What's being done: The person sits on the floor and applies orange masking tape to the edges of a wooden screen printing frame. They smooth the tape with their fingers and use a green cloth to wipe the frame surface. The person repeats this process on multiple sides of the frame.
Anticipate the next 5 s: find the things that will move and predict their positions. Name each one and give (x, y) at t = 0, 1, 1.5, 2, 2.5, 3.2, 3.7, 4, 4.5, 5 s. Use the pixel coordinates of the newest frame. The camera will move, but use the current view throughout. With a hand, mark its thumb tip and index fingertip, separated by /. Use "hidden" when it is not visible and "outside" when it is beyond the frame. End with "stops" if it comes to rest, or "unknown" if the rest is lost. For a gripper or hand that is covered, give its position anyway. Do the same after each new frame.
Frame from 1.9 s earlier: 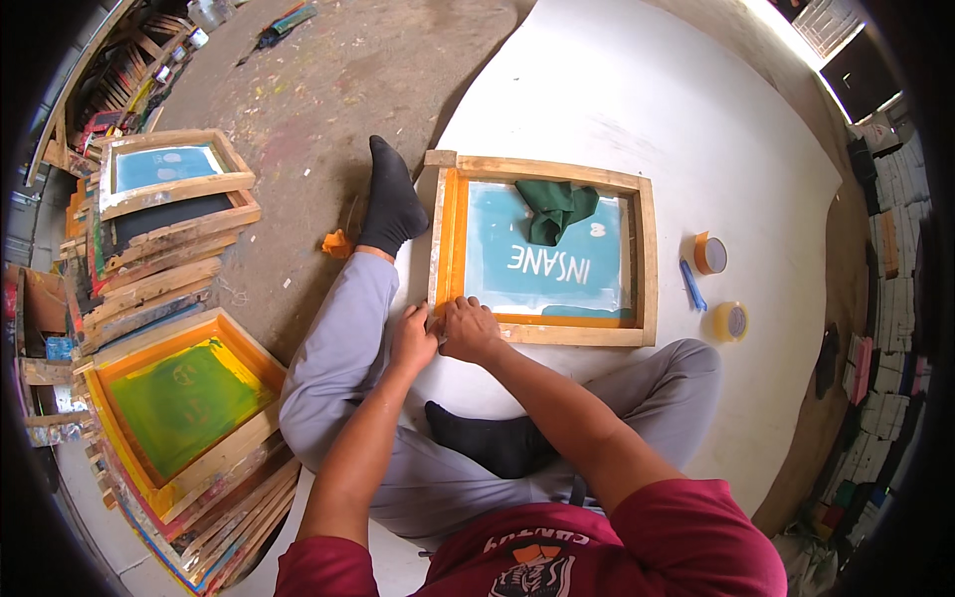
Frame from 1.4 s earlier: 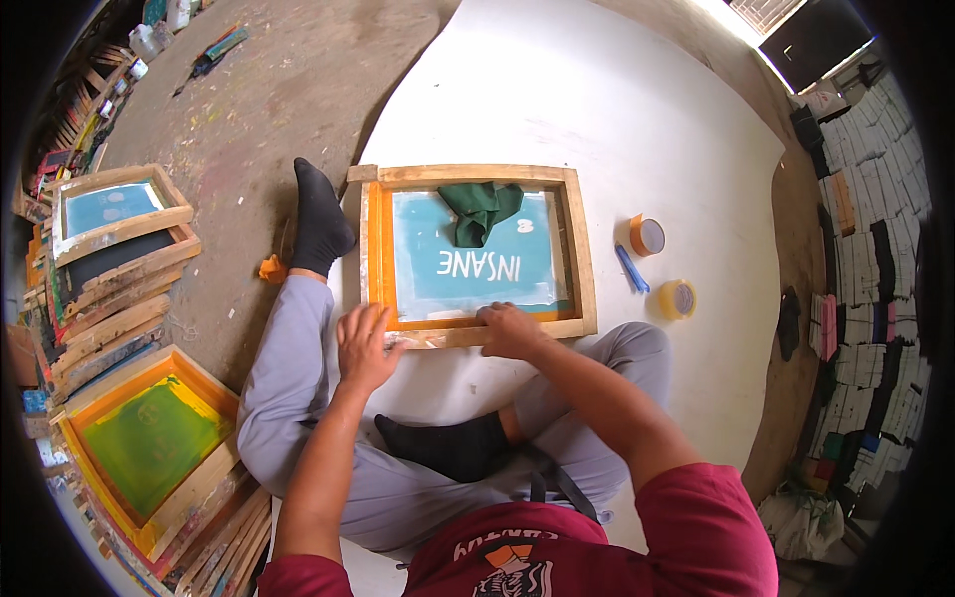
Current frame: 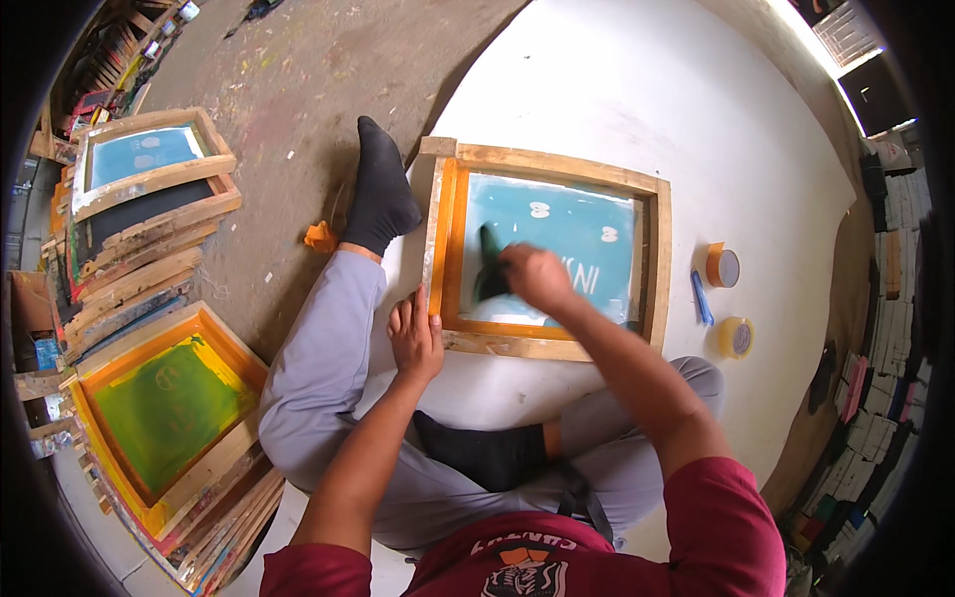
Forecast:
dark green cloth: (491, 266) (454, 331) (562, 339) (488, 315) (504, 319) (556, 343) (542, 321) (620, 364) (617, 352) (567, 332)
right hand: (507, 268)/(504, 259) (450, 322)/(458, 325) (572, 337)/(571, 340) (465, 339)/(469, 329) (446, 332)/(452, 328) (547, 329)/(549, 335) (511, 332)/(525, 339) (600, 339)/(604, 344) (613, 346)/(618, 346) (468, 335)/(483, 336)

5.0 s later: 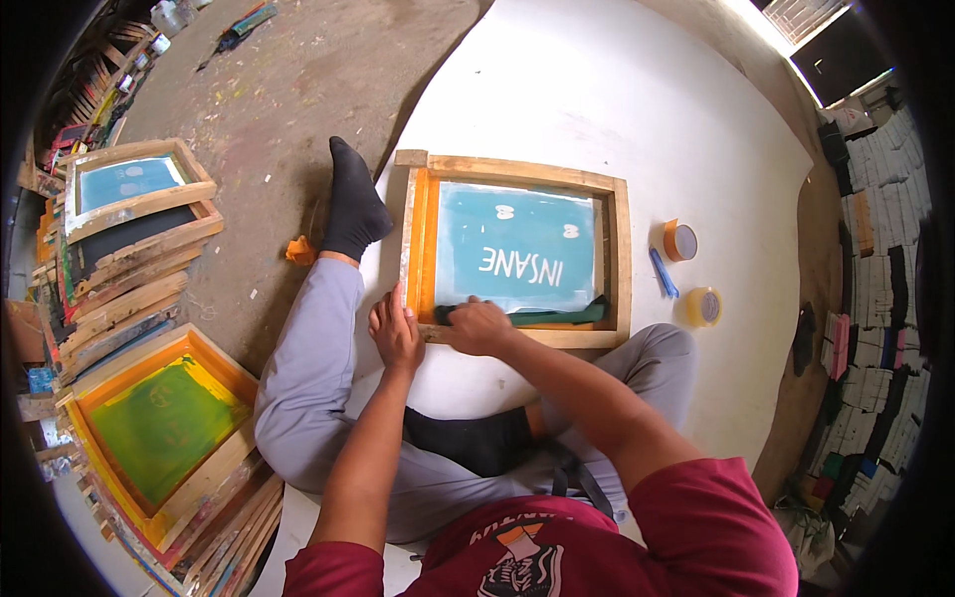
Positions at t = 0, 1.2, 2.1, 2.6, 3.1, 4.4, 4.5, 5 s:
dark green cloth: (537, 315) (592, 300) (529, 302) (528, 302) (599, 285) (542, 280) (542, 252) (559, 223)
left hand: (409, 311)/(397, 285) (399, 320)/(387, 295) (407, 316)/(393, 293) (406, 316)/(395, 290) (404, 317)/(394, 290) (404, 310)/(387, 286) (404, 310)/(383, 290) (408, 319)/(385, 312)
right hand: (444, 330)/(459, 331) (541, 347)/(565, 344) (446, 356)/(448, 334) (444, 354)/(450, 336) (576, 356)/(601, 332) (534, 275)/(536, 260) (539, 247)/(545, 234) (554, 270)/(561, 255)

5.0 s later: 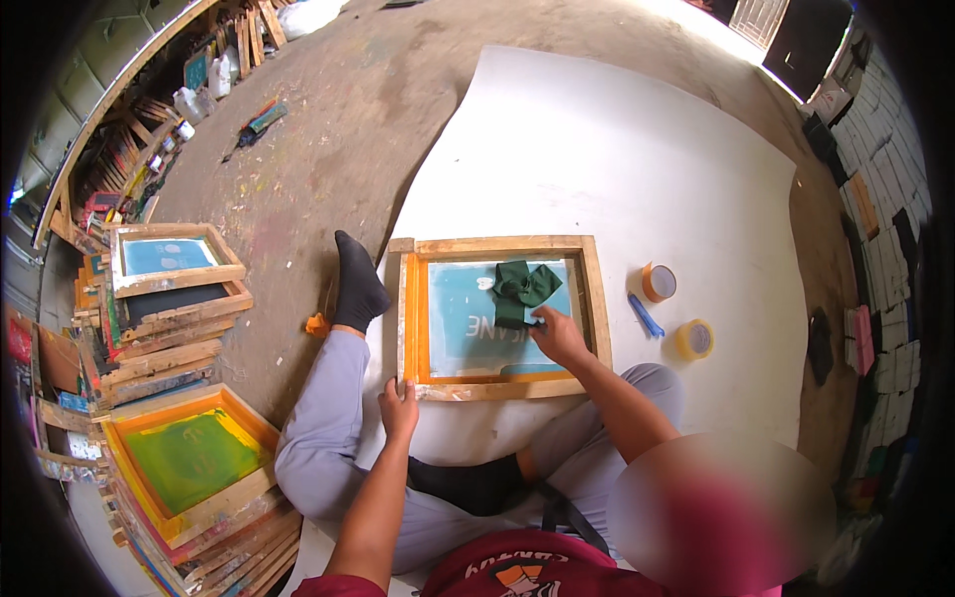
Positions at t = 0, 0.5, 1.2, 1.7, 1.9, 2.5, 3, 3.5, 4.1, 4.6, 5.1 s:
wooden screen printing frame with blue INSANE stencil: (501, 316) (510, 300) (500, 261) (495, 272) (495, 302) (490, 304) (501, 310) (508, 306) (496, 299) stops
dark green cloth: (522, 290) (522, 290) (522, 290) (522, 290) (522, 290) (486, 285) (499, 276) stops
orange tape roll: (658, 282) (658, 282) (658, 282) (658, 282) (658, 282) (658, 282) (658, 282) (655, 279) (646, 273) (542, 310) (459, 356)
left hand: (413, 382)/(395, 377) (413, 349)/(403, 353) (451, 298)/(413, 289) (460, 354)/(432, 337) (438, 375)/(416, 350) (443, 385)/(416, 353) (437, 383)/(416, 349) (445, 353)/(427, 330) (470, 352)/(466, 332) (526, 314)/(515, 284) (448, 334)/(440, 333)
right hand: (538, 328)/(544, 315) (596, 315)/(594, 296) (534, 331)/(549, 316) (539, 358)/(545, 341) (521, 380)/(531, 358) (513, 292)/(521, 267) (572, 329)/(580, 308) (645, 273)/(657, 273) (635, 266)/(635, 270) (539, 288)/(535, 293) (492, 370)/(500, 352)

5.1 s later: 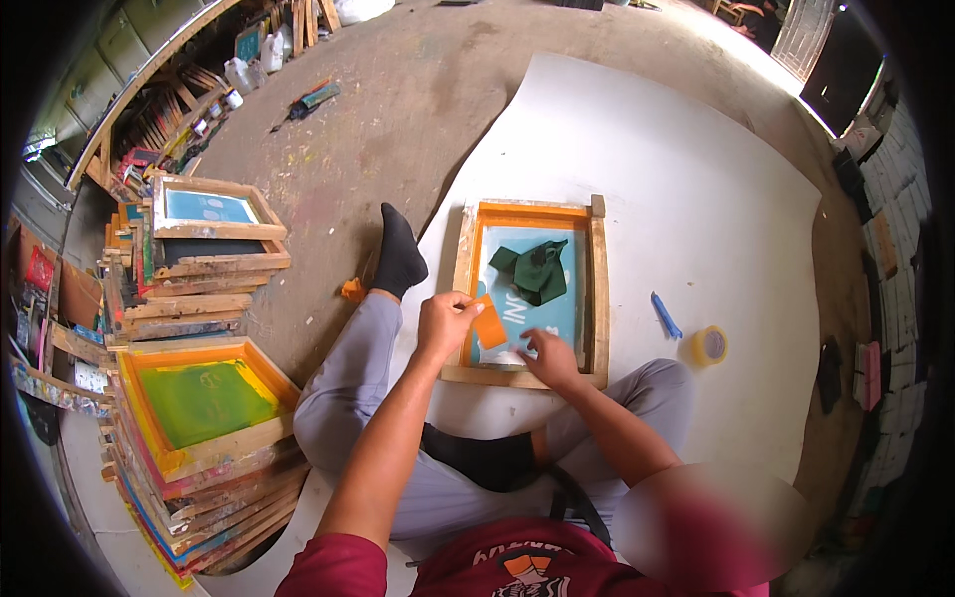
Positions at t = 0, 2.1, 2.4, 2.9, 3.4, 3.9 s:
orange tape roll: (489, 327) (518, 312) (564, 325) (609, 360) (602, 348) (619, 336)
left hand: (481, 306)/(473, 305) (484, 306)/(485, 314) (474, 305)/(471, 314) (435, 331)/(431, 338) (427, 326)/(425, 332) (443, 322)/(441, 327)
right hand: (517, 349)/(526, 333) (520, 332)/(520, 300) (558, 348)/(558, 311) (599, 368)/(608, 348) (590, 337)/(595, 337) (610, 333)/(610, 323)

